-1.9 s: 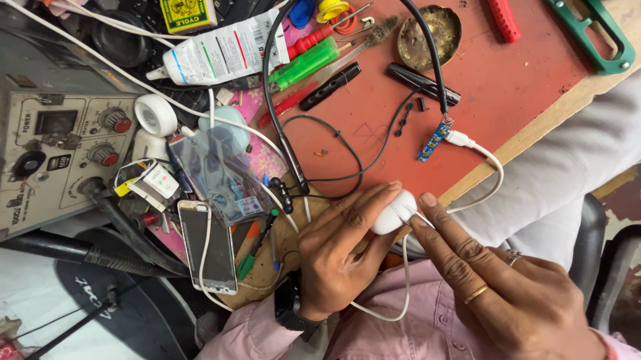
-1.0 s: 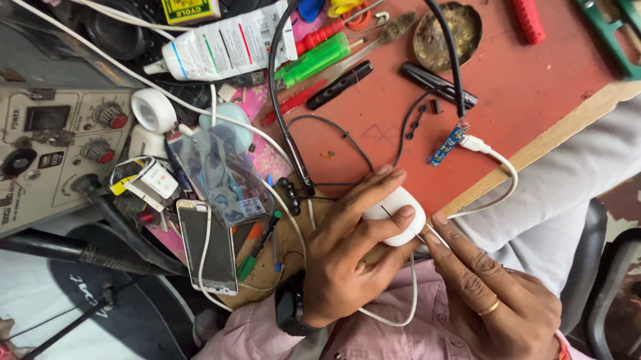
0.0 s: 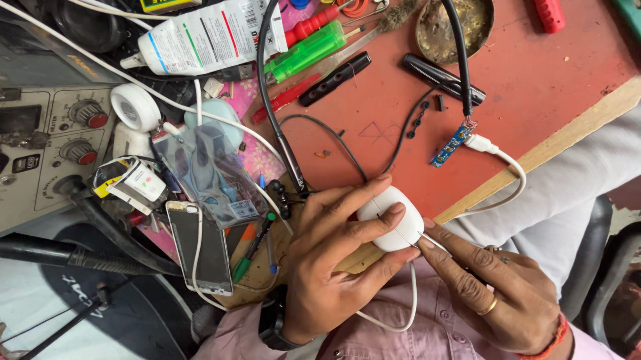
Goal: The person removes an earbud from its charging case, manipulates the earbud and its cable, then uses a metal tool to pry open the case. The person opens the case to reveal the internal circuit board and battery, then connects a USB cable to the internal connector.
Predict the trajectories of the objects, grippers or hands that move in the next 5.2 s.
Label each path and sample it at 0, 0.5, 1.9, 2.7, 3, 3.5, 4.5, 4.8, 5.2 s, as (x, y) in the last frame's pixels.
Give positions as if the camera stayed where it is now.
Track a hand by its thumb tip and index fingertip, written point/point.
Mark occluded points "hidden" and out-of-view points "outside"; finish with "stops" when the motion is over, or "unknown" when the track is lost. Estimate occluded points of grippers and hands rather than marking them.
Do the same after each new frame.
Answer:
white earbud case body with green circuit board: (397, 225) (391, 238) (394, 254) (435, 230) (434, 246) (440, 324) (430, 286) (419, 280) (412, 277)
white earbud case outer shell: (379, 204) (379, 232) (375, 217) (332, 179) (303, 153) (297, 123) stops
metal tweezers: (436, 244) (475, 238) (527, 21) stops
small silver and yellow battery with white pull strip: hidden hidden hidden hidden hidden (432, 321) (436, 296) (429, 298) (421, 297)
left hand: (411, 257)/(398, 210) (406, 259)/(389, 213) (393, 312)/(358, 218) (339, 263)/(291, 189) (309, 226)/(281, 184) outside/(399, 324) (421, 328)/(409, 325) (415, 312)/(399, 330) (410, 307)/(386, 326)
right hand: (438, 264)/(431, 239) (491, 255)/(467, 234) (425, 266)/(383, 213) (464, 254)/(442, 179) (460, 274)/(444, 201) (477, 293)/(483, 311) (450, 268)/(480, 276) (447, 297)/(459, 286) (438, 298)/(456, 290)

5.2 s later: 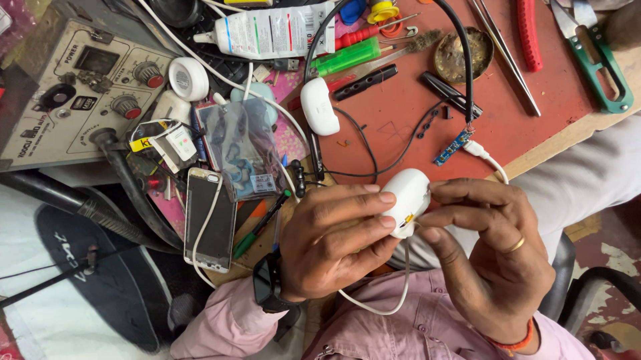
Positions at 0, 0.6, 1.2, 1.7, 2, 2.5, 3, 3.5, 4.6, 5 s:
white earbud case body with green circuit board: (406, 201) (405, 197) (414, 200) (421, 202) (421, 196) (419, 186) (405, 186) (397, 194) (389, 194) (386, 197)
small silver and yellow battery with white pull strip: (411, 217) (413, 206) (416, 212) (420, 219) (422, 212) (424, 183) (409, 172) hidden (391, 183) (393, 195)
left hand: (400, 231)/(386, 217) (391, 227)/(396, 207) (395, 228)/(398, 220) (394, 234)/(400, 233) (395, 229)/(397, 223) (392, 204)/(384, 194) (403, 231)/(406, 222) (404, 233)/(414, 229) (387, 200)/(362, 173) (375, 188)/(350, 163)
right hand: (422, 228)/(437, 215) (427, 225)/(439, 213) (431, 215)/(450, 201) (438, 220)/(461, 200) (429, 211)/(456, 195) (438, 182)/(452, 163) (429, 196)/(432, 174) (435, 203)/(433, 173) (419, 217)/(430, 208) (435, 227)/(435, 218)

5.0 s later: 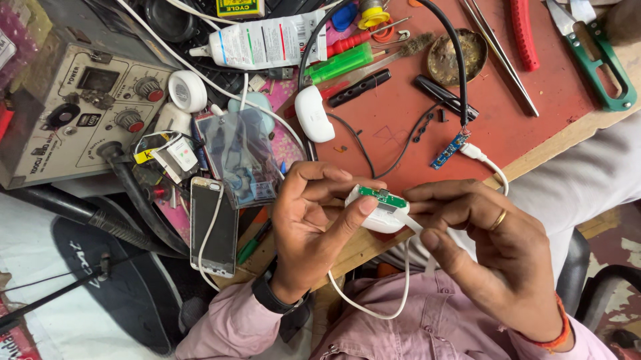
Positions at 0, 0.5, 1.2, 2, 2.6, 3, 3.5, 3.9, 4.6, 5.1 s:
white earbud case body with green circuit board: (379, 209) (382, 218) (384, 218) (372, 203) (345, 196) (341, 189) (350, 206) (344, 199) (352, 193) (350, 192)
small silver and yellow battery with white pull strip: (386, 207) (387, 214) (389, 207) (394, 201) (399, 209) (400, 197) (397, 201) (398, 198) (414, 193) (416, 193)
left hand: (367, 201)/(343, 176) (365, 203)/(350, 179) (367, 207)/(378, 180) (374, 236)/(368, 191) (324, 221)/(341, 182) (318, 211)/(330, 180) (347, 243)/(332, 202) (332, 228)/(332, 193) (330, 211)/(338, 182) (329, 211)/(338, 181)
right hand: (429, 238)/(430, 229) (469, 238)/(464, 237) (486, 223)/(470, 220) (480, 248)/(472, 247) (488, 237)/(483, 238) (475, 217)/(480, 225) (454, 207)/(438, 198) (463, 227)/(430, 209) (487, 215)/(457, 190) (492, 215)/(460, 188)

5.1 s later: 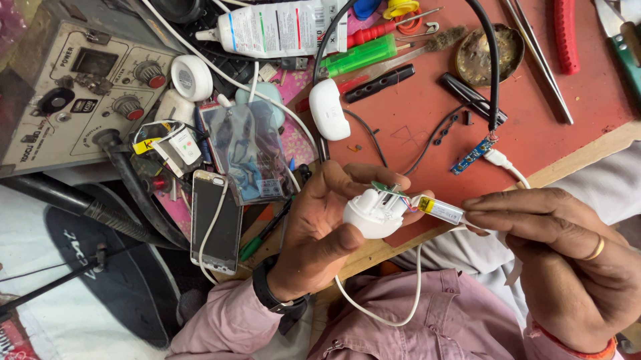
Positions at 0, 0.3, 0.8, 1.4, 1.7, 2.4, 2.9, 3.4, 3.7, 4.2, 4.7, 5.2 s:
small silver and yellow battery with white pull strip: (441, 210) (437, 220) (403, 248) (396, 250) (397, 240) (420, 212) (420, 203) stops
left hand: (354, 234)/(361, 197) (344, 223)/(362, 187) (335, 225)/(364, 214) (333, 224)/(365, 218) (338, 225)/(364, 204) (350, 203)/(367, 185) (338, 187)/(363, 182) (340, 192)/(365, 186) (342, 193)/(363, 186) (344, 194)/(366, 181) (346, 198)/(360, 181) (349, 201)/(363, 188)
right hand: (522, 240)/(491, 210) (523, 259)/(489, 235) (458, 318)/(440, 299) (458, 278)/(442, 271) (412, 267)/(431, 237) (430, 225)/(431, 204) (431, 216)/(429, 187) (430, 222)/(430, 192) (433, 221)/(430, 193) (432, 218)/(430, 192) (431, 217)/(426, 192) (439, 212)/(429, 192)

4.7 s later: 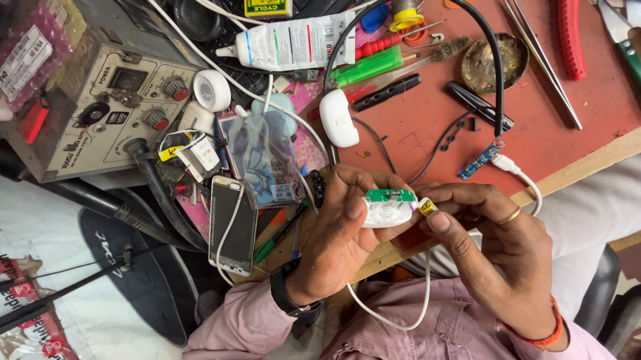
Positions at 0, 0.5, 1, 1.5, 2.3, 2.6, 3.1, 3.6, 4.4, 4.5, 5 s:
white earbud case body with green circuit board: (388, 208) (386, 210) (383, 209) (381, 210) (382, 208) (384, 208) (385, 210) (386, 213) (406, 237) (410, 241) (407, 247)
small silver and yellow battery with white pull strip: (428, 208) (430, 207) hidden hidden hidden hidden (439, 209) (439, 214) (437, 245) (438, 248) (437, 254)
left hand: (355, 201)/(369, 186) (357, 205)/(372, 193) (358, 215)/(377, 196) (350, 208)/(376, 192) (353, 210)/(376, 192) (353, 211)/(373, 195) (353, 213)/(377, 192) (361, 218)/(377, 194) (431, 291)/(393, 223) (437, 293)/(395, 224) (440, 290)/(395, 217)
right hand: (438, 220)/(434, 196) (446, 216)/(435, 196) (418, 206)/(433, 194) (417, 205)/(429, 193) (418, 205)/(428, 196) (424, 204)/(439, 199) (457, 215)/(466, 201) (449, 232)/(468, 205) (453, 276)/(467, 247) (452, 277)/(467, 248) (453, 281)/(473, 249)

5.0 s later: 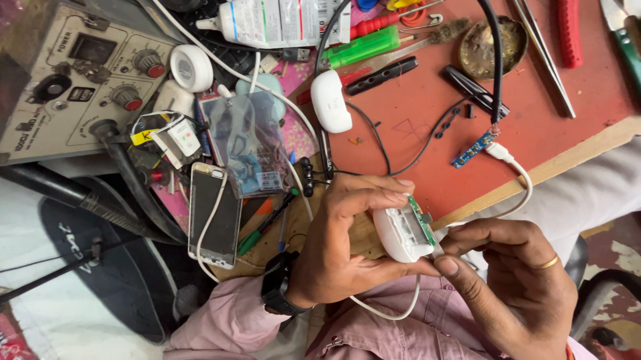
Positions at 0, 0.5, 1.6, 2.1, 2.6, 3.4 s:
white earbud case body with green circuit board: (404, 230) (406, 236) (406, 242) (407, 262) (410, 250) (406, 249)
left hand: (436, 273)/(394, 196) (430, 274)/(407, 227) (416, 266)/(411, 243) (425, 283)/(405, 240) (430, 278)/(401, 202) (411, 271)/(425, 232)
right hand: (446, 266)/(468, 232) (453, 278)/(489, 249) (457, 298)/(448, 279) (444, 256)/(447, 238) (442, 247)/(444, 228) (450, 238)/(455, 223)

